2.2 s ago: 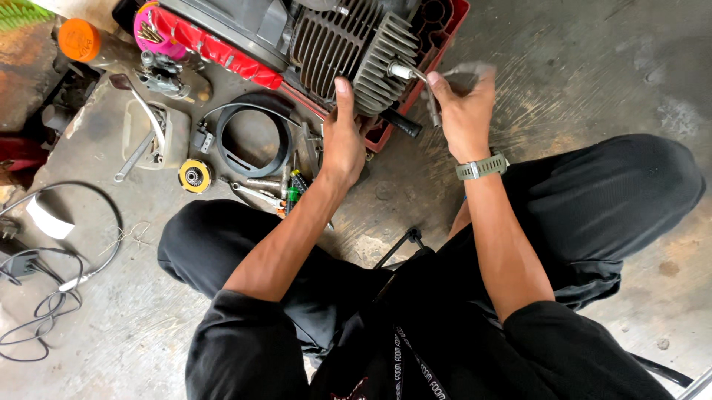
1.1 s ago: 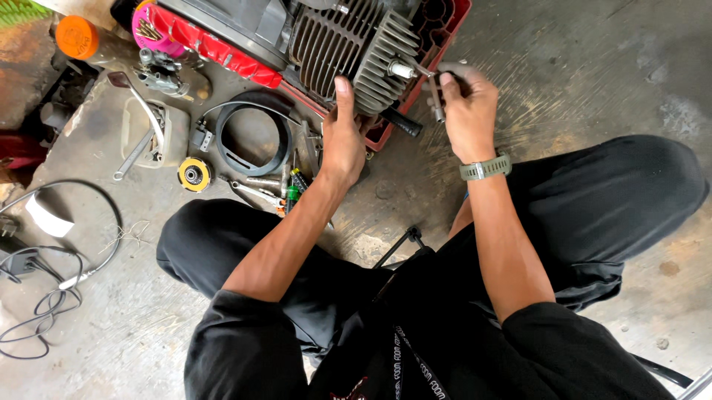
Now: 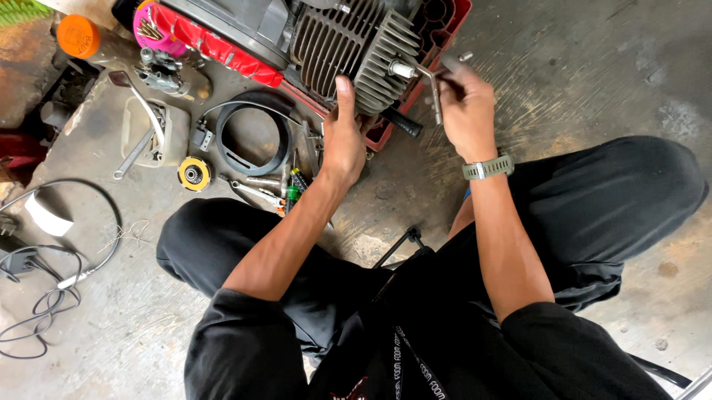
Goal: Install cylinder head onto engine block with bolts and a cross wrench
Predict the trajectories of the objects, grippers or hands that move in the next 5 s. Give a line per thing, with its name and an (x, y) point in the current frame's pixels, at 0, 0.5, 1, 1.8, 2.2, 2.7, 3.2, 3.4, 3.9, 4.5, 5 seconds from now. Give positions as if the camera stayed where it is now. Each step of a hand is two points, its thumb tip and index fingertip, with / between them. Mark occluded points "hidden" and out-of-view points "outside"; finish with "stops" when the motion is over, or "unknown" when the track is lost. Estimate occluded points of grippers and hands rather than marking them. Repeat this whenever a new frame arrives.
metal Y-shaped socket wrench: (434, 76) (435, 76) (435, 74) (434, 77) (430, 77) (436, 77) (433, 74) (461, 73) (469, 65) (449, 64) (443, 66)
left hand: (343, 84)/(372, 87) (345, 84)/(376, 105) (361, 82)/(327, 102) (361, 79)/(336, 91) (361, 80)/(344, 86) (360, 78)/(348, 78) (362, 80)/(347, 79) (360, 79)/(354, 69) (360, 78)/(355, 73) (361, 80)/(339, 88) (360, 78)/(353, 71)
right hand: (446, 80)/(440, 61) (434, 79)/(435, 111) (431, 77)/(432, 85) (434, 82)/(428, 90) (437, 72)/(455, 69) (427, 95)/(433, 63) (433, 74)/(435, 96) (458, 72)/(449, 81) (474, 63)/(462, 69) (441, 67)/(439, 61) (453, 87)/(457, 41)

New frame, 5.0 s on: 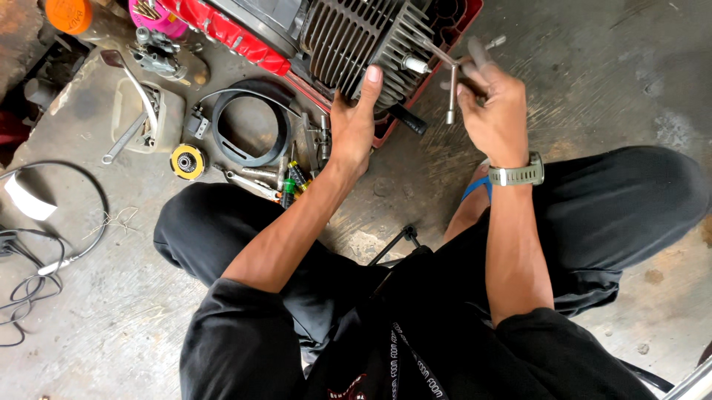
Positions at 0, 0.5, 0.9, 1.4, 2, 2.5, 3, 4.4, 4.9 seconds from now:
left hand: (373, 72)/(362, 63) (373, 72)/(362, 64) (374, 73)/(365, 67) (374, 74)/(363, 64) (375, 73)/(351, 75) (374, 73)/(363, 68) (376, 72)/(363, 69) (373, 73)/(344, 83) (373, 72)/(353, 76)
right hand: (464, 86)/(472, 39) (461, 65)/(451, 77) (455, 68)/(487, 69) (455, 77)/(448, 67) (465, 67)/(469, 57) (456, 71)/(445, 76) (459, 66)/(485, 66) (463, 60)/(449, 77) (471, 77)/(479, 43)

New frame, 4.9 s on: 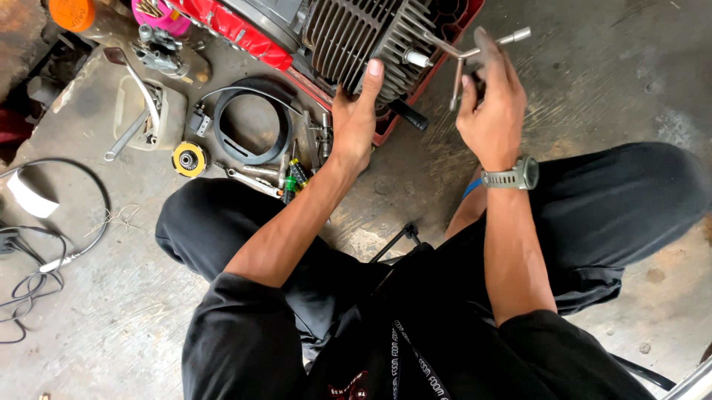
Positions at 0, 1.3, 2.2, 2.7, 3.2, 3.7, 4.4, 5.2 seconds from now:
metal Y-shaped socket wrench: (462, 57) (460, 64) (461, 63) (460, 62) (466, 108) (438, 106) (422, 103) (428, 107)
left hand: (375, 67)/(354, 73) (375, 66)/(369, 58) (370, 68)/(362, 66) (370, 70)/(365, 62) (372, 71)/(363, 69) (386, 93)/(341, 86) (412, 103)/(411, 110) (411, 97)/(415, 112)
right hand: (472, 73)/(480, 39) (440, 78)/(468, 38) (465, 62)/(444, 76) (467, 52)/(437, 79) (464, 101)/(457, 119) (434, 106)/(430, 125) (427, 100)/(425, 106) (434, 123)/(434, 111)

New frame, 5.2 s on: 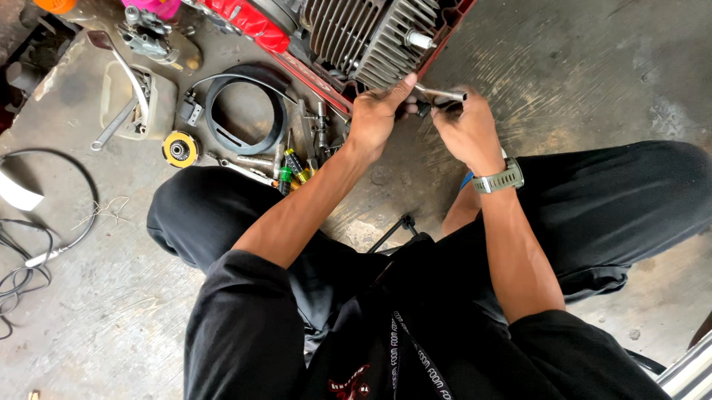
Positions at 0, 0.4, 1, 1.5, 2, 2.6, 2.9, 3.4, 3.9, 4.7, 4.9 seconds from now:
right hand: (435, 109)/(434, 96) (425, 94)/(420, 84) (427, 97)/(427, 80) (423, 95)/(422, 80) (433, 99)/(423, 82) (426, 101)/(427, 81) (439, 91)/(434, 80) (437, 106)/(419, 92) (420, 99)/(411, 92) (438, 94)/(457, 58) (420, 108)/(442, 68)

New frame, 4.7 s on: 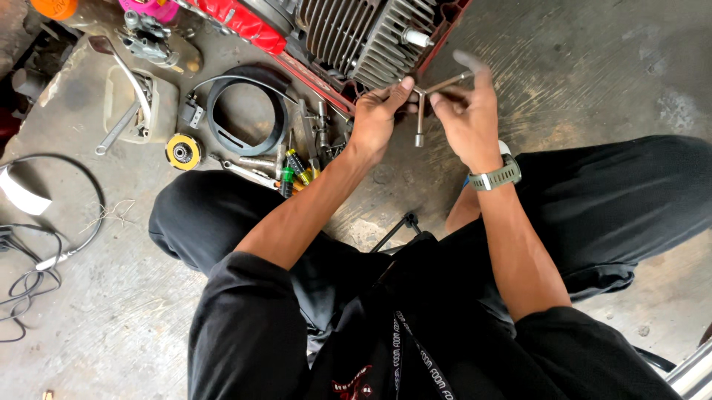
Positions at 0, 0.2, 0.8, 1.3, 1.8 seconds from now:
right hand: (437, 91)/(455, 55) (419, 106)/(440, 66) (425, 98)/(419, 96) (431, 107)/(444, 69) (429, 88)/(437, 108)

